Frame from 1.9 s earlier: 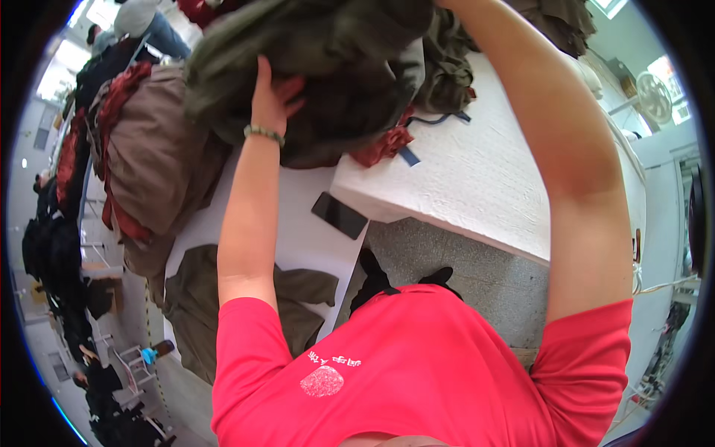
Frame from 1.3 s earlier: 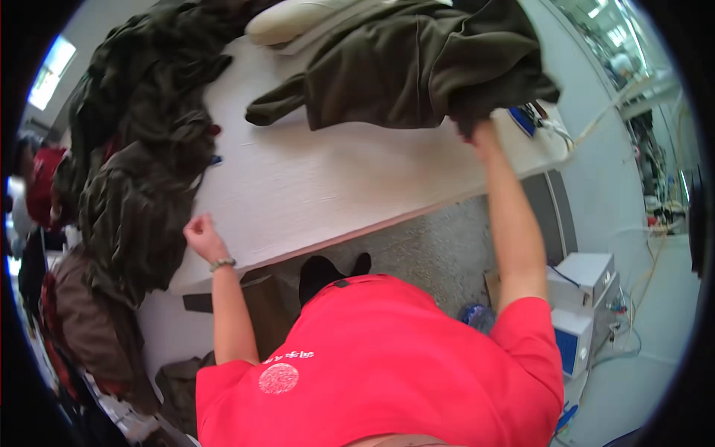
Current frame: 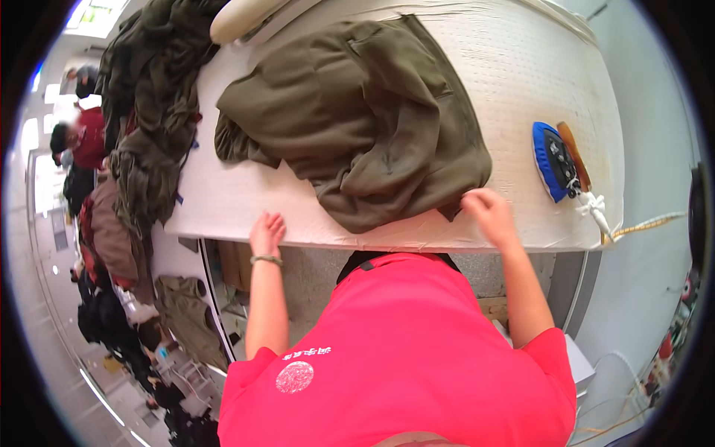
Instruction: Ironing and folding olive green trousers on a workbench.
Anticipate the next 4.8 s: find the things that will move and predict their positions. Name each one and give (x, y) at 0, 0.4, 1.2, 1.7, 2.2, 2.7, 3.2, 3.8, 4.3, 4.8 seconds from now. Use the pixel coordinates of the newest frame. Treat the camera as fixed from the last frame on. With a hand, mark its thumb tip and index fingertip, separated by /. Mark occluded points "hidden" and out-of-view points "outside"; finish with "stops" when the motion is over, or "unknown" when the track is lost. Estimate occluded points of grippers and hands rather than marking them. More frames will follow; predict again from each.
olive green fleece garment: (357, 117) (346, 123) (315, 146) (371, 9) (421, 28) (198, 187) (179, 182) (138, 194) (216, 186) (433, 207)
cream padded pressing arm: (248, 17) (248, 17) (248, 17) (248, 17) (248, 17) (248, 17) outside (362, 13) stops
left hand: (263, 212)/(268, 212) (337, 168)/(331, 165) (186, 133)/(203, 118) unknown
right hand: (466, 200)/(466, 196) (446, 128)/(452, 119) (432, 172)/(425, 159) unknown

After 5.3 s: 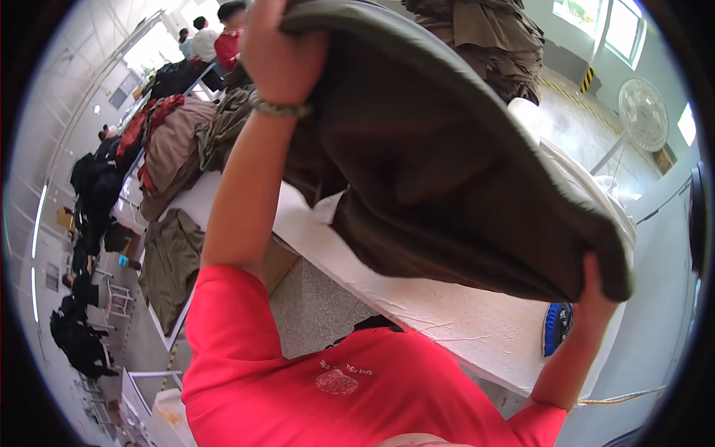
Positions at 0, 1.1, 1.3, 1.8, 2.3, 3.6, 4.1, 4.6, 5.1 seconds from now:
olive green fleece garment: (447, 168) (447, 210) (460, 205) (457, 209) (474, 191) (435, 189) (435, 189) (459, 208) (458, 203)
blue steam iron with wooden handle: (557, 327) (557, 327) (557, 327) (557, 327) (557, 327) (484, 176) (544, 289) (548, 279) (548, 279)
left hand: (319, 12)/outside (430, 208)/(431, 195) (455, 184)/(455, 169) (494, 140)/(488, 127) (481, 189)/(484, 165) (395, 190)/(402, 182) (458, 149)/(452, 138) (486, 141)/(468, 128) (476, 145)/(456, 130)
right hand: (587, 253)/(589, 238) (494, 248)/(498, 250) (515, 221)/(524, 216) (523, 155)/(531, 158) (515, 237)/(538, 218) (497, 182)/(502, 179) (549, 281)/(559, 283) (520, 171)/(533, 179) (519, 177)/(534, 180)

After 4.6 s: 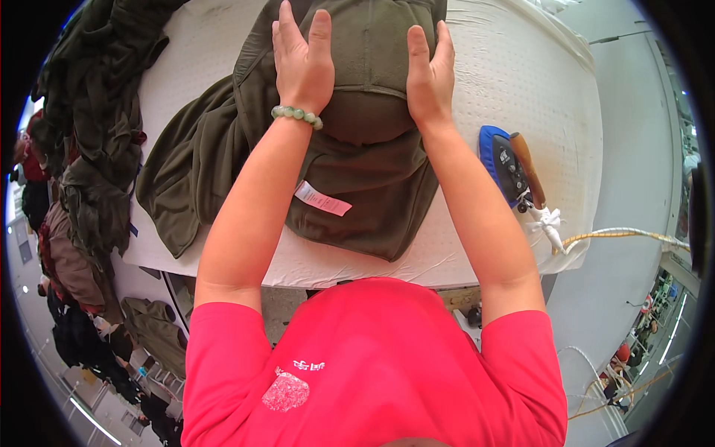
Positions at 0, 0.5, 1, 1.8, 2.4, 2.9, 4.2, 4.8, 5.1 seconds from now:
olive green fleece garment: (335, 140) (331, 130) (318, 118) (225, 189) (303, 381) (360, 343) (383, 157) (362, 148) (381, 154)
left hand: (324, 17)/(287, 8) (311, 30)/(270, 20) (262, 127)/(240, 119) unknown
right hand: (416, 37)/(442, 31) (417, 44)/(444, 32) (491, 135)/(532, 122) (425, 170)/(452, 129) (562, 199)/(565, 192) (639, 88)/(651, 90) (417, 86)/(437, 63) (447, 115)/(462, 90) (444, 150)/(449, 130)

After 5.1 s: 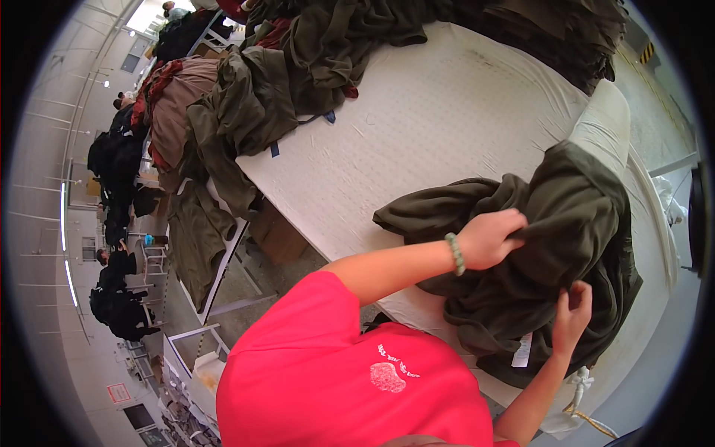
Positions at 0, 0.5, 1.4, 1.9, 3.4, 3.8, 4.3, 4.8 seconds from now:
olive green fleece garment: (536, 268) (541, 278) (561, 259) (551, 260) (582, 287) (570, 302) (557, 269) (537, 265)
blue steam iron with wooden handle: hidden hidden hidden hidden hidden (567, 382) (603, 372) (582, 234)
left hand: (517, 243)/(521, 212) (574, 226)/(570, 183) (546, 143)/(539, 131) (492, 208)/(508, 193) (567, 274)/(591, 258) (564, 228)/(573, 201) (550, 205)/(551, 178) (460, 202)/(469, 187)
right hand: (564, 291)/(573, 280) (608, 263)/(610, 239) (595, 257)/(603, 245) (547, 301)/(561, 286) (591, 322)/(607, 326) (553, 373)/(581, 361) (608, 373)/(608, 374) (589, 227)/(600, 224)

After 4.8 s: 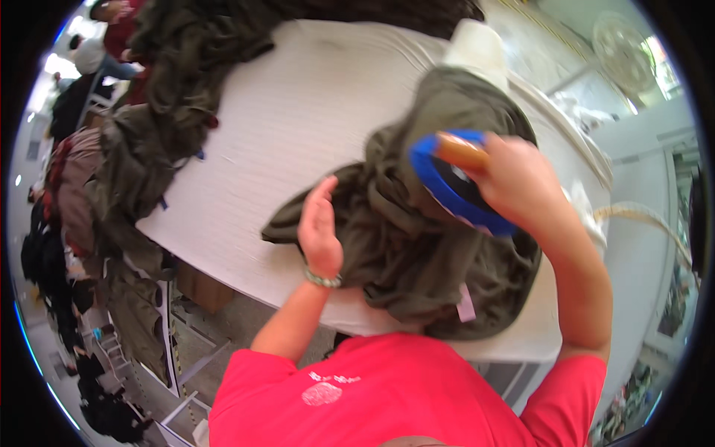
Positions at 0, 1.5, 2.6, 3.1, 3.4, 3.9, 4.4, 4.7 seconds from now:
olive green fleece garment: (430, 229) (447, 218) (373, 289) (343, 266) (282, 202) (318, 245) (93, 251) (329, 199)
blue steam iron with wooden handle: (464, 181) (544, 298) stops
cream padded pressing arm: (476, 50) (476, 50) (476, 50) (451, 130) (312, 80) stops
left hand: (322, 198)/(331, 178) (441, 109)/(402, 91) (357, 256)/(359, 246) (285, 280)/(292, 266) (183, 204)/(192, 193) (251, 222)/(265, 219) unknown
right hand: (476, 169)/(489, 162) (498, 157)/(512, 149) (449, 302)/(448, 279) (475, 154)/(487, 161) (411, 183)/(435, 154) (432, 266)/(456, 261) (677, 276)/(674, 255) (602, 296)/(599, 278)

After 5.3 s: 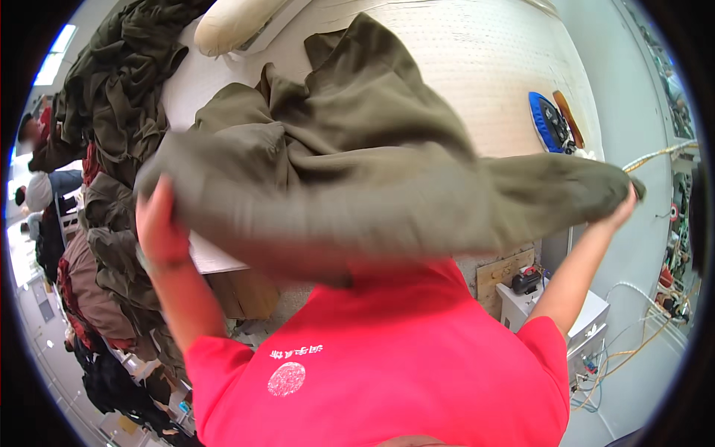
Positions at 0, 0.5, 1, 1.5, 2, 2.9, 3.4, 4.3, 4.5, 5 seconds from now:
olive green fleece garment: (346, 162) (267, 86) (315, 135) (340, 132) (343, 138) (338, 137) (337, 139) (344, 130) (340, 126) (325, 134)
left hand: (152, 171)/(169, 155) (79, 215)/(83, 198) (296, 194)/(304, 192) (263, 186)/(264, 184) (220, 166)/(224, 161) (263, 208)/(260, 208) (375, 138)/(374, 108) (491, 187)/(508, 172) (479, 177)/(489, 150) (334, 128)/(313, 113)
right hand: (632, 189)/(621, 172) (544, 94)/(538, 98) (548, 113)/(564, 98) (522, 133)/(521, 124) (553, 123)/(543, 112) (518, 143)/(512, 145) (518, 144)/(512, 144) (521, 148)/(521, 148) (496, 152)/(507, 136) (445, 164)/(451, 130)

